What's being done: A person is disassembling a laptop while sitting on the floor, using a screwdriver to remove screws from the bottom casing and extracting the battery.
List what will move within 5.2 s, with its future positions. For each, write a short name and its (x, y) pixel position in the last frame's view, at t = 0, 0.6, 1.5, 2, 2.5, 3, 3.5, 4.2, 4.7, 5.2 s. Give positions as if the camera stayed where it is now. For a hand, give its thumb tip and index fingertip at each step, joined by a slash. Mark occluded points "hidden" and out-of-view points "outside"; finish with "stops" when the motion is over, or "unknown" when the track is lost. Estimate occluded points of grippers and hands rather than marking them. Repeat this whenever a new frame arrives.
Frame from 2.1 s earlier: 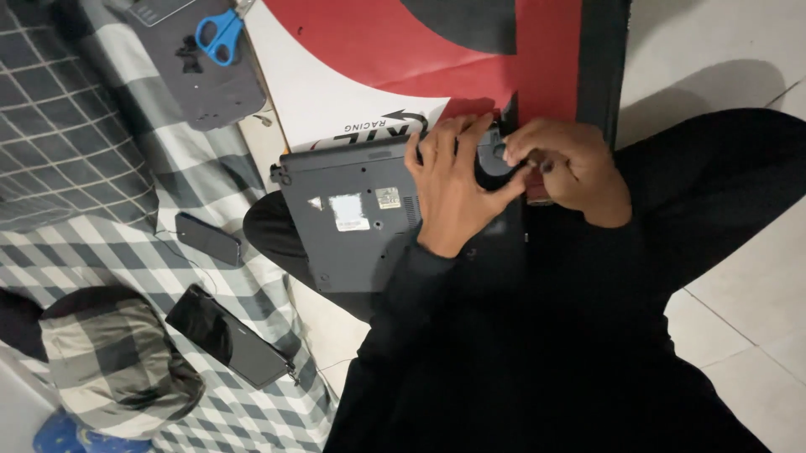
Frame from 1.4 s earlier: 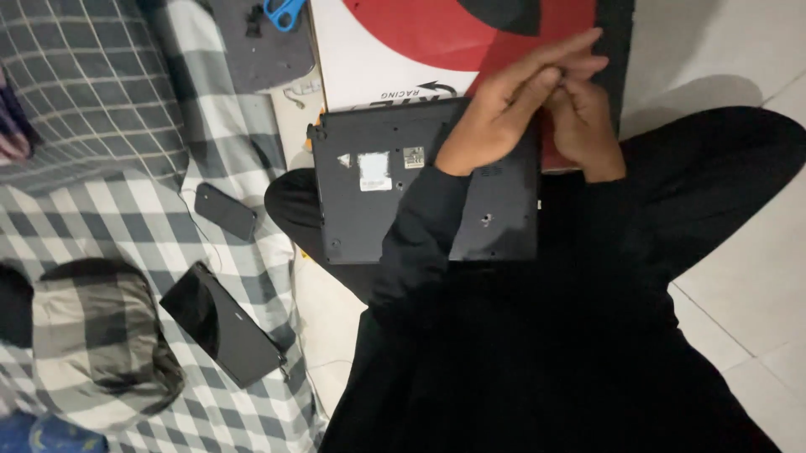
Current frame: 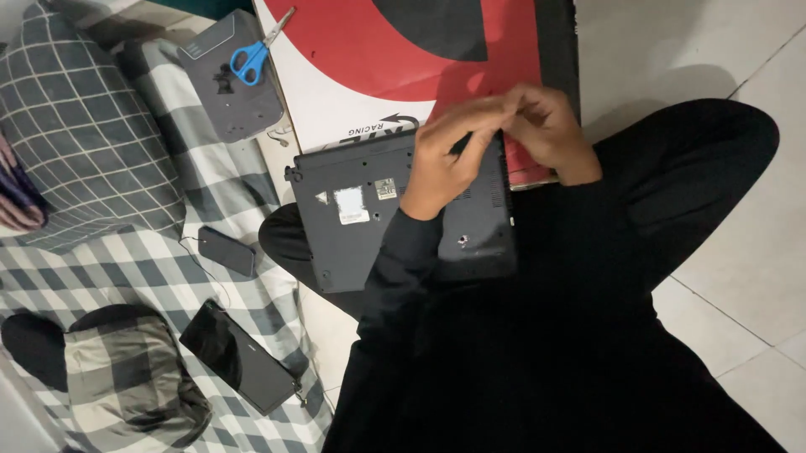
left hand: (497, 123)/(509, 113) (512, 123)/(506, 119) (505, 106)/(510, 109) (505, 112)/(519, 103) (508, 113)/(518, 110) (506, 108)/(510, 103) (486, 105)/(508, 91) (493, 108)/(513, 96) (503, 106)/(511, 90) (477, 137)/(489, 94)
right hand: (497, 122)/(492, 114) (490, 124)/(505, 115) (499, 118)/(488, 116) (504, 118)/(482, 120) (494, 120)/(476, 120) (499, 117)/(487, 122) (501, 110)/(495, 127) (496, 110)/(480, 106) (485, 122)/(483, 114) (488, 116)/(485, 110)

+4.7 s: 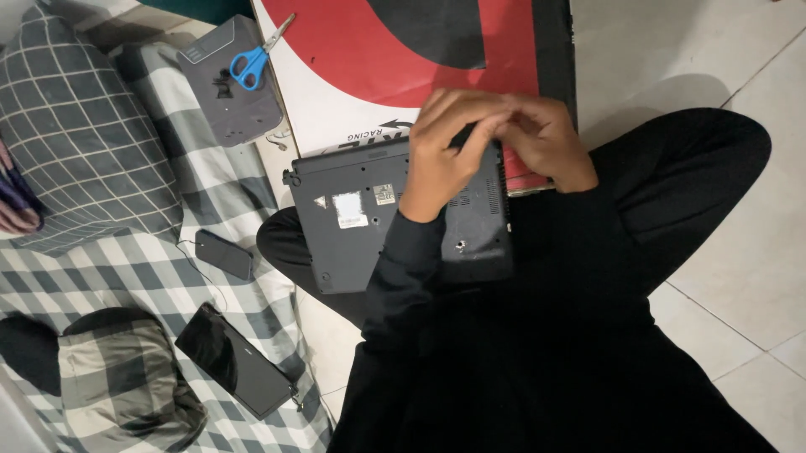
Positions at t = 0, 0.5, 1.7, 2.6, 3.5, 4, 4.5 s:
black screwdriver: (504, 122) (502, 112) (529, 103) (556, 80) (539, 77) (536, 76) (574, 152)
left hand: (507, 113)/(515, 97) (479, 143)/(491, 101) (492, 149)/(492, 119) (402, 173)/(404, 166) (227, 119)/(226, 113) (198, 130)/(203, 122) (291, 236)/(306, 240)
right hand: (488, 128)/(485, 120) (490, 122)/(487, 117) (504, 114)/(505, 112) (531, 94)/(538, 87) (523, 85)/(531, 79) (520, 87)/(526, 77) (557, 171)/(558, 159)

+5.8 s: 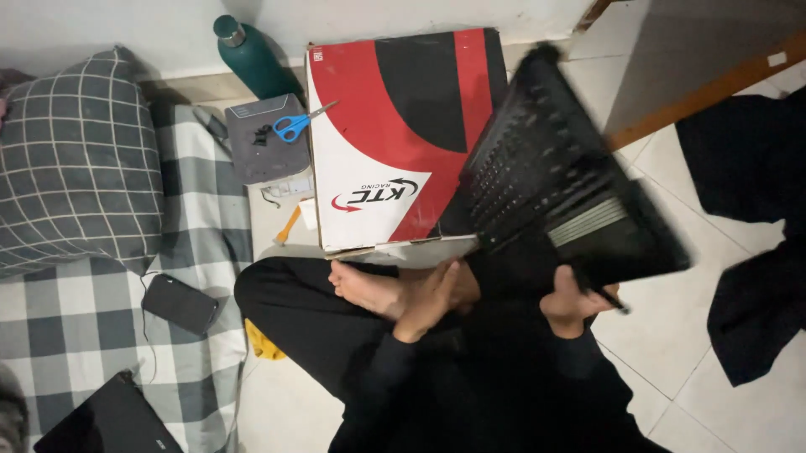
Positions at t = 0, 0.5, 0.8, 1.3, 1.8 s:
black laptop base: (564, 182) (461, 213) (431, 225) (429, 223) (443, 222)
black screwdriver: (602, 293) (505, 270) (485, 274) (570, 257) (537, 241)
left hand: (462, 259)/(460, 257) (373, 253)/(382, 246) (350, 246)/(356, 247) (371, 281)/(336, 262) (383, 307)/(360, 277)
right hand: (568, 262)/(588, 265) (494, 250)/(501, 257) (462, 269)/(475, 288) (548, 247)/(543, 246) (503, 258)/(522, 229)

